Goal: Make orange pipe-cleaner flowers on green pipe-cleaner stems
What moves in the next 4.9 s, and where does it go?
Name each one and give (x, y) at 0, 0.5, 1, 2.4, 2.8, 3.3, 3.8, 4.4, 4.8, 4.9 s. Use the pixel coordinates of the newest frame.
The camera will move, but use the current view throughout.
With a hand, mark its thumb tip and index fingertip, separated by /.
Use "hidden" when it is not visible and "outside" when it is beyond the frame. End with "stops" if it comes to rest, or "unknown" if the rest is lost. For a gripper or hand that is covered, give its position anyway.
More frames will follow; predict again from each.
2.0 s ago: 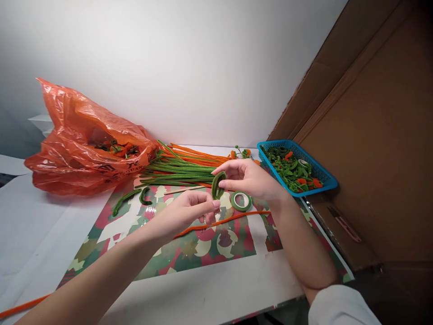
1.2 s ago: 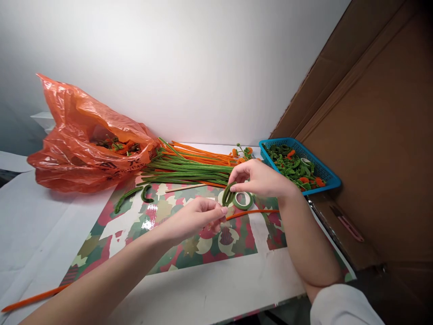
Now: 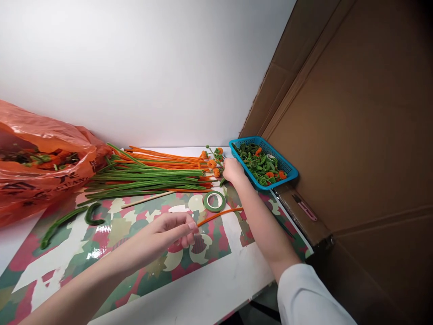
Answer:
left hand: (200, 222)/(192, 240) (198, 224)/(193, 240) (198, 225)/(192, 240) (190, 208)/(188, 215) (191, 211)/(186, 223) (192, 213)/(191, 213) (191, 211)/(189, 215) stops
right hand: (225, 173)/(222, 169) (258, 169)/(258, 166) (254, 175)/(258, 174) (179, 197)/(189, 202) (188, 207)/(194, 208) (256, 161)/(257, 163) (244, 174)/(250, 175) (257, 156)/(259, 162) (266, 141)/(266, 145) (266, 137)/(265, 140)

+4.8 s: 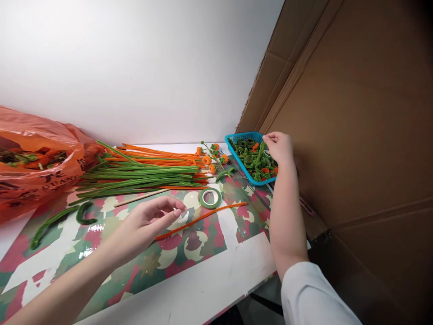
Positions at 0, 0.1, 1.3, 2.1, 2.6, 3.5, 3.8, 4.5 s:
green pipe-cleaner leaf with stem: (262, 146) (260, 146) (163, 206) (163, 207) (160, 215) (159, 211) (157, 202) (155, 201)
left hand: (181, 211)/(182, 216) (182, 211)/(183, 216) (175, 207)/(178, 213) (176, 206)/(176, 222) (174, 209)/(173, 225) (174, 200)/(172, 206) (158, 188)/(152, 198) (162, 197)/(157, 210)
right hand: (262, 136)/(262, 140) (262, 131)/(260, 134) (174, 188)/(172, 184) (173, 207)/(164, 192) (175, 206)/(169, 207) (170, 203)/(166, 188) (164, 197)/(167, 190) (176, 197)/(168, 201)

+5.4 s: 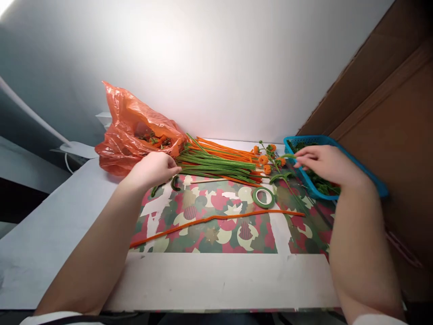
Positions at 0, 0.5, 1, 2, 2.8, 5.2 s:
green pipe-cleaner leaf with stem: (290, 157) (282, 175) stops
green pipe-cleaner leaf with stem: (156, 190) (188, 182) (216, 176) (223, 183) (224, 186) (183, 180)
left hand: (180, 173)/(172, 179) (165, 192)/(168, 187) (216, 170)/(207, 175) (226, 193)/(222, 187) (224, 179)/(216, 186) (208, 211)/(208, 209)
right hand: (298, 159)/(293, 160) (288, 159)/(288, 154) (229, 187)/(225, 194) (232, 198)/(236, 204) (234, 198)/(241, 208) (255, 185)/(254, 186)

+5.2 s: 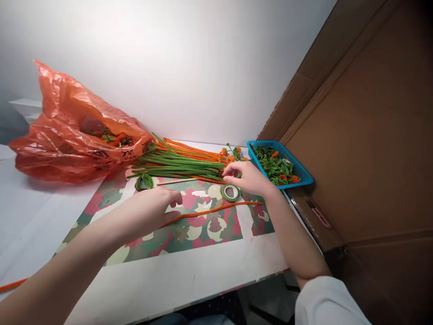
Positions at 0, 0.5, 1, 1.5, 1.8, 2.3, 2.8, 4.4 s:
long orange pipe cleaner: (169, 222) (152, 230) (158, 212) (145, 179) (143, 178) (145, 182) (167, 200) hidden
thin wooden stick: (176, 182) (176, 182) (176, 182) (176, 182) (176, 182) (196, 181) (221, 178) (196, 156)
left hand: (178, 210)/(178, 209) (181, 215)/(179, 221) (185, 209)/(184, 211) (145, 183)/(149, 189) (142, 181)/(148, 191) (145, 186)/(152, 193) (166, 202)/(172, 207) unknown
right hand: (223, 182)/(222, 182) (209, 207)/(208, 208) (259, 188)/(257, 190) (251, 213)/(246, 214) (201, 198)/(197, 197) (166, 184)/(167, 186) (205, 168)/(207, 157) (194, 160)/(185, 146)

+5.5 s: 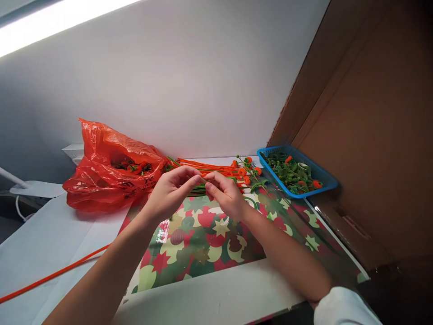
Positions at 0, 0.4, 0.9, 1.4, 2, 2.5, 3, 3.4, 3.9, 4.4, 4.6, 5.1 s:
long orange pipe cleaner: (105, 248) (102, 253) (106, 249) (161, 252) (138, 233) (229, 185) (279, 158) (276, 146) (124, 169) outside (78, 272) (102, 267)
thin wooden stick: (204, 181) (205, 181) (210, 186) hidden hidden hidden (344, 159) (342, 158) (244, 185) (236, 177) (227, 180) (216, 185)
left hand: (204, 177)/(203, 181) (207, 179)/(205, 180) (208, 184)/(208, 186) (264, 270)/(268, 271) (200, 182)/(207, 181) (97, 177)/(124, 168) (227, 219)/(216, 185) (195, 207)/(197, 208) unknown
right hand: (205, 184)/(201, 185) (206, 183)/(205, 188) (211, 188)/(213, 192) (197, 211)/(206, 215) (181, 231)/(197, 214) unknown

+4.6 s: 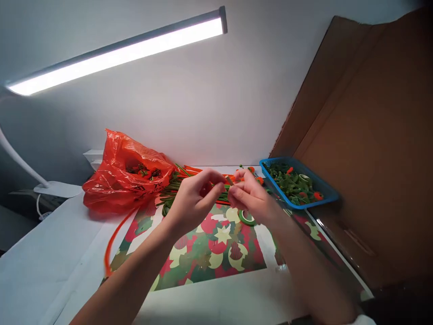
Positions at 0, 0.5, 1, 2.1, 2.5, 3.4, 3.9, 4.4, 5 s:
long orange pipe cleaner: (108, 257) (122, 258) (150, 276) (119, 264) (124, 259) (152, 282) (151, 279) (132, 295) (116, 313)
thin wooden stick: (231, 187) (221, 192) (223, 191) (225, 195) (229, 195) (238, 192) (224, 178) (225, 188) (234, 218)
left hand: (227, 184)/(228, 185) (221, 188)/(219, 193) (222, 198)/(223, 187) (220, 198)/(222, 197) (224, 200)/(225, 200) (225, 198)/(219, 195) (208, 181)/(206, 177) (212, 191)/(213, 191) (245, 263)/(248, 260)
right hand: (230, 184)/(232, 182) (217, 195)/(219, 195) (220, 192)/(221, 193) (225, 201)/(230, 205) (222, 200)/(228, 205) (230, 182)/(233, 189) (235, 174)/(244, 178) (235, 188)/(238, 197) (228, 228)/(245, 226)

